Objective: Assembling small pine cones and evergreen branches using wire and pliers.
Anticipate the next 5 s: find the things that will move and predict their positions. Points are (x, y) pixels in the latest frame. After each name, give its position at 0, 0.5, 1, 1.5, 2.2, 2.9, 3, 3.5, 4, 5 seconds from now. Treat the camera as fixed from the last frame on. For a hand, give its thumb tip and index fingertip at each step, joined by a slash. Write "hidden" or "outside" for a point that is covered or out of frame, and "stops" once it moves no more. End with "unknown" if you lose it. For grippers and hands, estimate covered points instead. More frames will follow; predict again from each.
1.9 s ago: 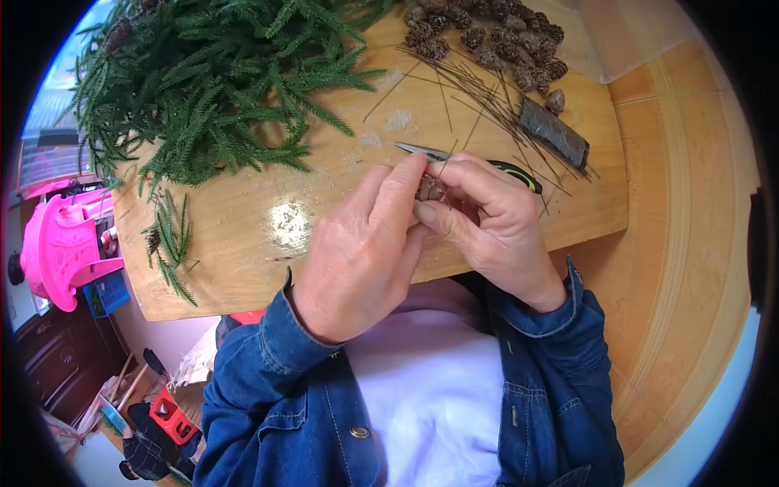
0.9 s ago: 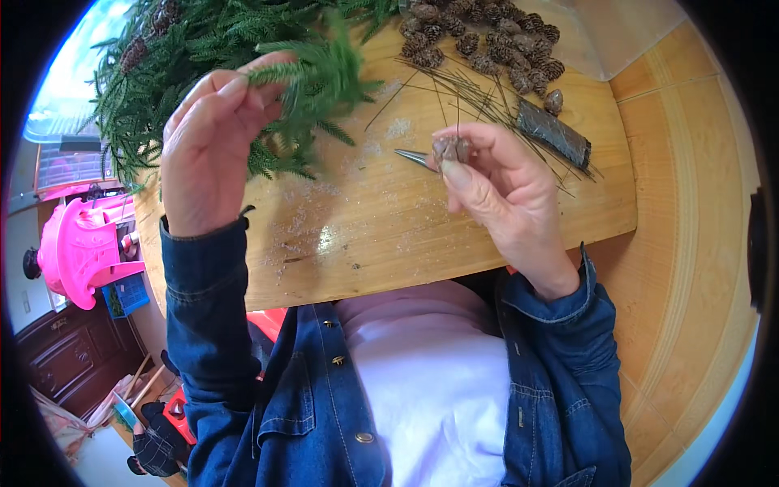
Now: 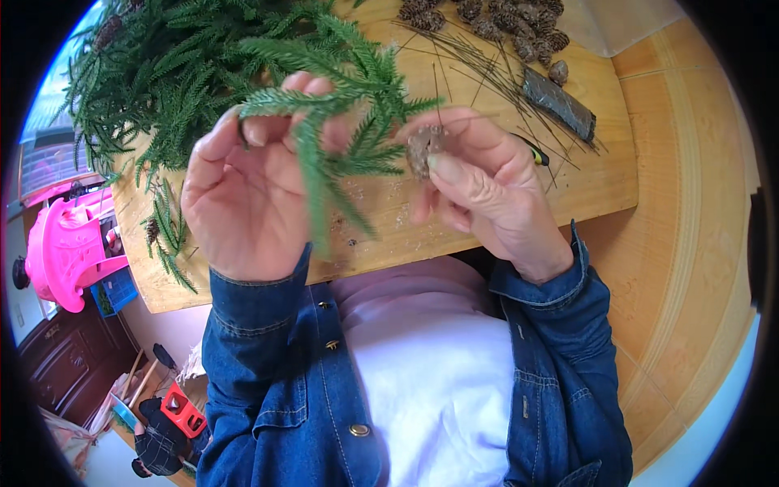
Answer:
small brown pine cone with wire: (426, 151) (429, 176) (441, 168) (414, 213) (406, 205) (377, 194) (377, 194) (380, 199) (379, 201) (362, 220)
green evergreen sprig: (347, 116) (394, 175) (404, 175) (384, 178) (378, 177) (359, 184) (363, 179) (367, 187) (366, 191) (346, 200)
left hand: (215, 125)/(236, 140) (317, 127)/(318, 70) (380, 179)/(378, 162) (361, 187)/(355, 168) (358, 191)/(349, 173) (336, 201)/(343, 177) (333, 197)/(344, 175) (351, 204)/(349, 171) (365, 200)/(356, 181) (356, 202)/(353, 189)
right hand: (441, 160)/(405, 130) (437, 198)/(419, 166) (444, 186)/(434, 150) (419, 229)/(412, 199) (412, 216)/(404, 194) (379, 209)/(374, 163) (377, 210)/(372, 165) (383, 211)/(380, 172) (381, 216)/(378, 179) (368, 186)/(362, 173)

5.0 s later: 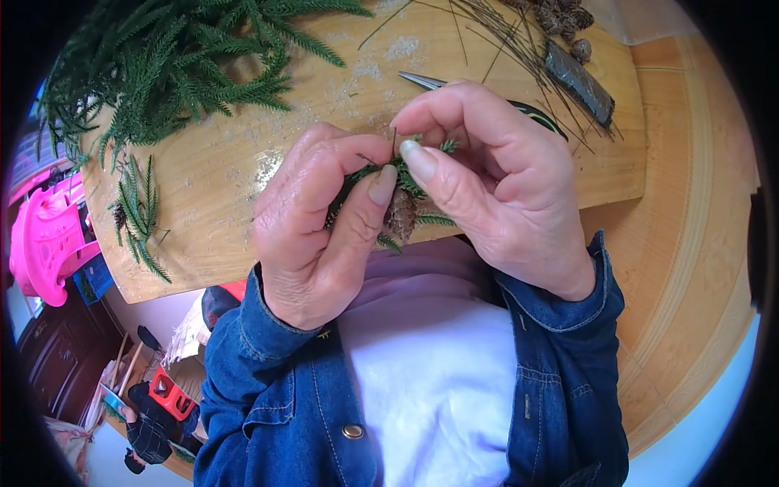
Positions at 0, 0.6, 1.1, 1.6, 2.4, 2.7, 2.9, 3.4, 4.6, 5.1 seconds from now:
small brown pine cone with wire: (400, 214) (378, 214) (389, 230) (386, 209) (346, 236) (345, 230) (339, 224) hidden hidden (407, 243)
green evergreen sprig: (371, 178) (364, 181) (394, 199) (381, 184) (345, 205) (331, 198) (321, 195) (353, 165) (411, 185) (409, 207)
left hand: (388, 180)/(386, 158) (367, 173)/(373, 149) (384, 184)/(392, 171) (377, 175)/(382, 159) (357, 208)/(363, 182) (347, 207)/(349, 188) (336, 203)/(337, 181) (344, 194)/(341, 170) (377, 206)/(392, 181) (402, 217)/(412, 199)
right hand: (415, 155)/(404, 130) (392, 145)/(400, 142) (418, 172)/(425, 164) (412, 161)/(419, 159) (396, 211)/(380, 187) (383, 196)/(373, 177) (374, 192)/(361, 175) (365, 162)/(378, 159) (431, 200)/(445, 187) (487, 223)/(467, 189)

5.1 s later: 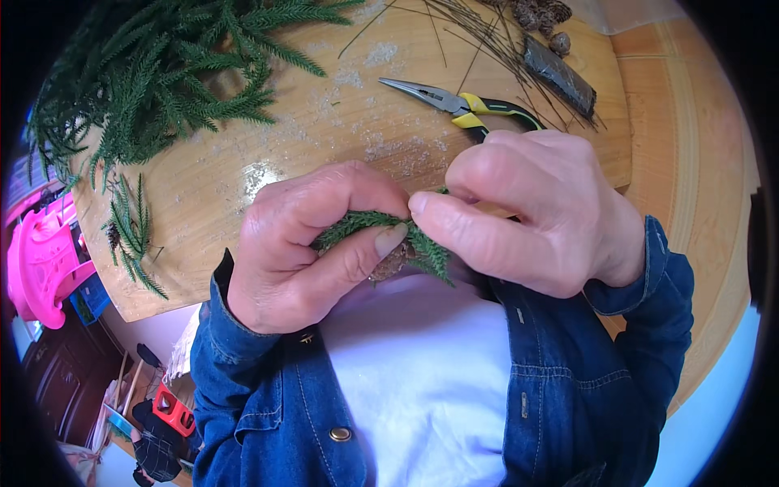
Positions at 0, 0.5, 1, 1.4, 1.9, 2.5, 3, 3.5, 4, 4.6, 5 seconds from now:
small brown pine cone with wire: (391, 259) (396, 255) (400, 250) (401, 280) (380, 202) (407, 249) (422, 273) (405, 248) (387, 244) (341, 228) (358, 233)
green evergreen sprig: (389, 226) (434, 215) (408, 223) (409, 250) (383, 174) (417, 219) (431, 246) (413, 227) (396, 223) (350, 209) (364, 216)
yellow and black needle-nose pliers: (461, 107) (461, 107) (461, 107) (461, 107) (461, 107) (461, 107) (461, 107) (461, 107) (470, 109) (472, 188) (471, 192)
left hand: (384, 236)/(392, 219) (403, 241)/(422, 217) (398, 232)/(399, 216) (405, 259)/(413, 245) (373, 183)/(373, 166) (398, 219)/(403, 201) (413, 242)/(420, 225) (389, 214)/(388, 190) (374, 207)/(376, 180) (325, 188)/(327, 167) (340, 196)/(341, 175)
right hand: (464, 235)/(442, 208) (466, 220)/(474, 209) (471, 215)/(481, 196) (455, 251)/(464, 233) (438, 180)/(450, 153) (454, 205)/(444, 192) (449, 230)/(431, 204) (522, 174)/(529, 121) (524, 162)/(515, 138) (501, 262)/(483, 230) (504, 271)/(490, 241)

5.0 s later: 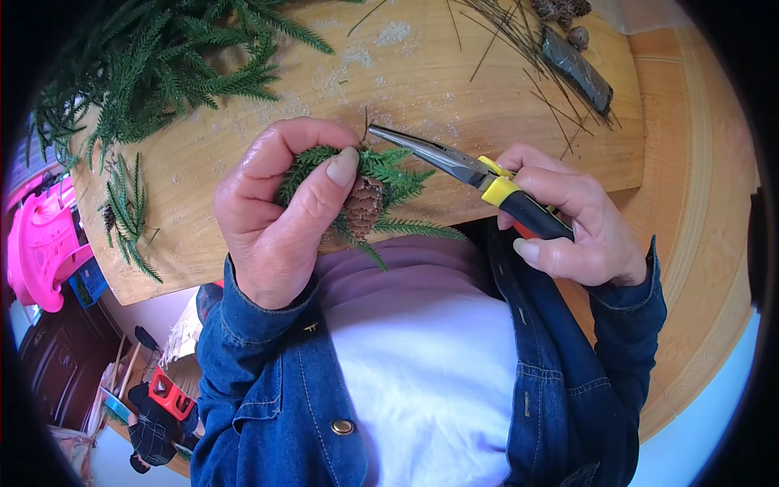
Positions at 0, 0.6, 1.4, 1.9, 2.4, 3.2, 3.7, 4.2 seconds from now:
small brown pine cone with wire: (363, 206) (366, 194) (353, 198) (324, 178) (297, 184) (315, 175) (305, 179) (323, 180)
green evergreen sprig: (371, 185) (376, 182) (373, 195) (354, 200) (333, 182) (347, 174) (331, 175) (342, 170)
yellow and black needle-nose pliers: (484, 178) (477, 170) (467, 171) (451, 157) (462, 163) (467, 167) (462, 183) (464, 177)
left hand: (344, 159)/(346, 136) (353, 151)/(356, 133) (347, 148)/(355, 138) (325, 130)/(337, 121) (304, 143)/(313, 129) (321, 141)/(327, 127) (313, 163)/(311, 133) (319, 165)/(325, 135)
right hand: (531, 262)/(514, 227) (516, 238)/(498, 213) (499, 226)/(482, 206) (480, 188)/(476, 168) (472, 200)/(451, 177) (481, 202)/(468, 177) (509, 249)/(476, 211) (499, 227)/(477, 201)

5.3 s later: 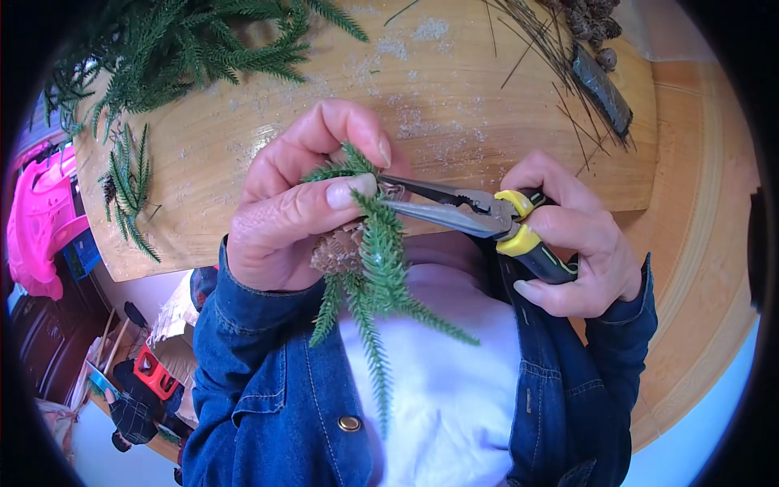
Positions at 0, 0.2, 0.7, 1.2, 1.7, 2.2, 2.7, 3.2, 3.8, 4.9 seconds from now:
small brown pine cone with wire: (337, 252) (334, 253) (362, 246) (182, 245) (157, 216) (136, 188) (119, 161) stops
green evergreen sprig: (375, 250) (370, 255) (391, 235) (217, 235) (135, 171) (123, 180) stops
yellow and black needle-nose pliers: (508, 219) (506, 224) (513, 218) (537, 175) (512, 96) (506, 92) stops
left hand: (355, 183)/(367, 146) (356, 182)/(366, 153) (408, 179)/(402, 140) (86, 304)/(75, 273) (82, 218)/(62, 180) unknown
right hand: (535, 296)/(522, 250) (530, 284)/(522, 252) (543, 273)/(530, 245) (505, 331)/(500, 291) (621, 224)/(647, 190) unknown

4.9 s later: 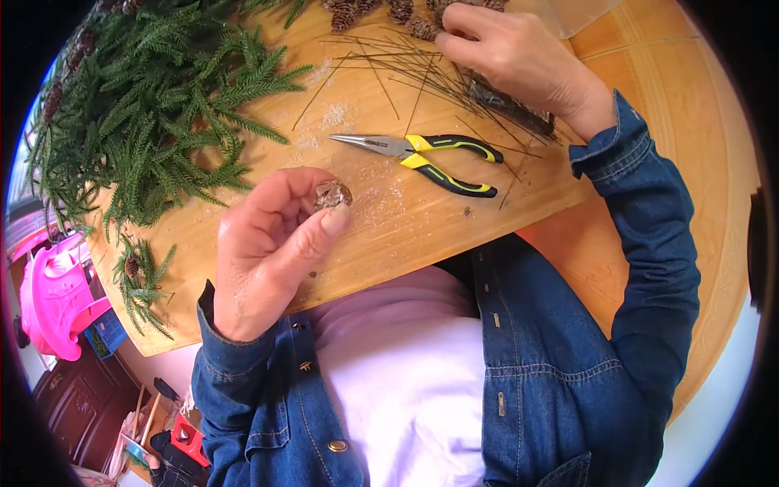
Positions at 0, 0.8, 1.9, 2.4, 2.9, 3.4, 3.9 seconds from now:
small brown pine cone: (331, 196) (287, 243) (291, 246) (304, 241) (329, 247) (343, 241) (365, 254)
thin brown wire piece: hidden hidden (308, 247) (322, 246) (317, 241) (333, 234) (364, 250)
left hand: (342, 213)/(334, 185) (292, 268)/(284, 219) (296, 262)/(288, 227) (289, 245)/(301, 216) (313, 254)/(326, 228) (327, 244)/(339, 224) (349, 245)/(373, 248)
right hand: (454, 53)/(459, 48) (346, 245)/(310, 225) (326, 252)/(312, 241) (347, 257)/(343, 253) (355, 262)/(348, 257) (367, 251)/(363, 245) (408, 260)/(397, 251)

